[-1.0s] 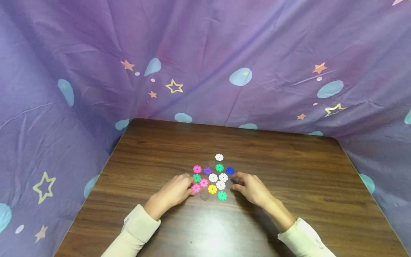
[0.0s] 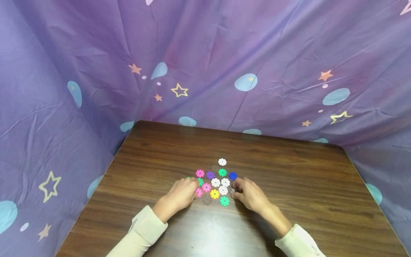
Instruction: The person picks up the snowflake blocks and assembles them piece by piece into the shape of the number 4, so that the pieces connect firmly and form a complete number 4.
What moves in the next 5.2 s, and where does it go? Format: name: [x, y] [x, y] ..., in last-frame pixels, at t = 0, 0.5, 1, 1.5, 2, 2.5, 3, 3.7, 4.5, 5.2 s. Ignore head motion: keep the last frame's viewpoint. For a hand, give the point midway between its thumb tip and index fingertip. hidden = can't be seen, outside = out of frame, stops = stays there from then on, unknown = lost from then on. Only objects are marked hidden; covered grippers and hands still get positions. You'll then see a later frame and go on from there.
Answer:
pink snowflake block: [199, 192] [197, 195] [199, 188] [203, 185] [207, 183] [210, 182] [213, 180] [216, 180] stops
brown snowflake block: [234, 191] [234, 190] [232, 186] [228, 183] [227, 181] [225, 181] [225, 180] [224, 179] stops
left hand: [202, 190] [202, 195] [205, 189] [209, 187] [214, 183] [217, 184] [220, 181] stops
right hand: [238, 190] [239, 189] [236, 186] [234, 183] [235, 179] [232, 180] [234, 178] [232, 174] [231, 175] [228, 176]

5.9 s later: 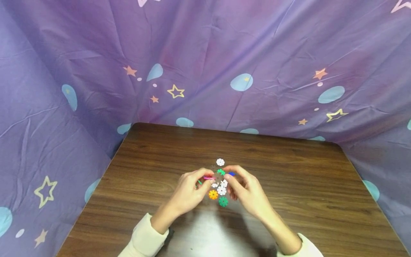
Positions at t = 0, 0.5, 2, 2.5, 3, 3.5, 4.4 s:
green snowflake block: [223, 201] [223, 201] [223, 201] [223, 201] [226, 194] [228, 183] [232, 177]
right hand: [228, 173] [232, 180] [230, 200] [230, 201] [234, 190] [235, 181] [238, 176]

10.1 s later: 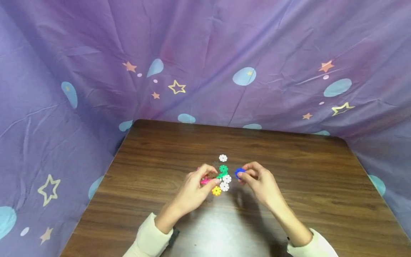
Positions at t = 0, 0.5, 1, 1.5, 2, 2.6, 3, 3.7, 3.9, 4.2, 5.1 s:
brown snowflake block: [213, 176] [213, 177] [213, 176] [214, 177] hidden hidden hidden [205, 179] stops
green snowflake block: [222, 175] [222, 176] [222, 175] [222, 175] [222, 174] [220, 175] [215, 177] stops
blue snowflake block: [240, 173] [240, 171] [236, 171] [232, 172] [231, 172] [229, 173] [225, 174] stops
right hand: [245, 171] [244, 169] [242, 167] [238, 169] [236, 170] [234, 170] [231, 172] [241, 168] [240, 169] [235, 176] [236, 181]

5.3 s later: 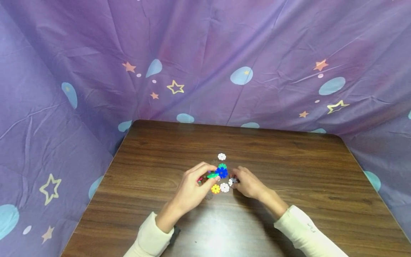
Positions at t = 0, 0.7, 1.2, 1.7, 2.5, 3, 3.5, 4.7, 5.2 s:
blue snowflake block: [222, 173] [220, 171] [222, 171] [222, 173] [222, 173] [216, 170] stops
white snowflake block: [232, 182] [238, 173] [237, 165] [235, 170] [231, 172] [226, 168] [222, 166] [223, 168] [225, 170]
right hand: [237, 181] [243, 171] [243, 166] [240, 168] [238, 171] [237, 165] [238, 167] [235, 182] [230, 186]

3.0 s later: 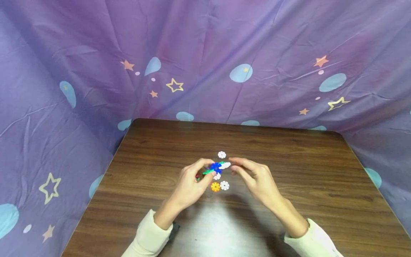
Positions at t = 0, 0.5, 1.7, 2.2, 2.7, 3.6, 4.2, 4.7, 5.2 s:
white snowflake block: [224, 186] [224, 186] [224, 186] [224, 186] [229, 186] [239, 170] [238, 169] [235, 167] [233, 168]
right hand: [237, 163] [238, 165] [235, 179] [230, 184] [236, 184] [246, 167] [246, 166] [243, 164] [240, 165]

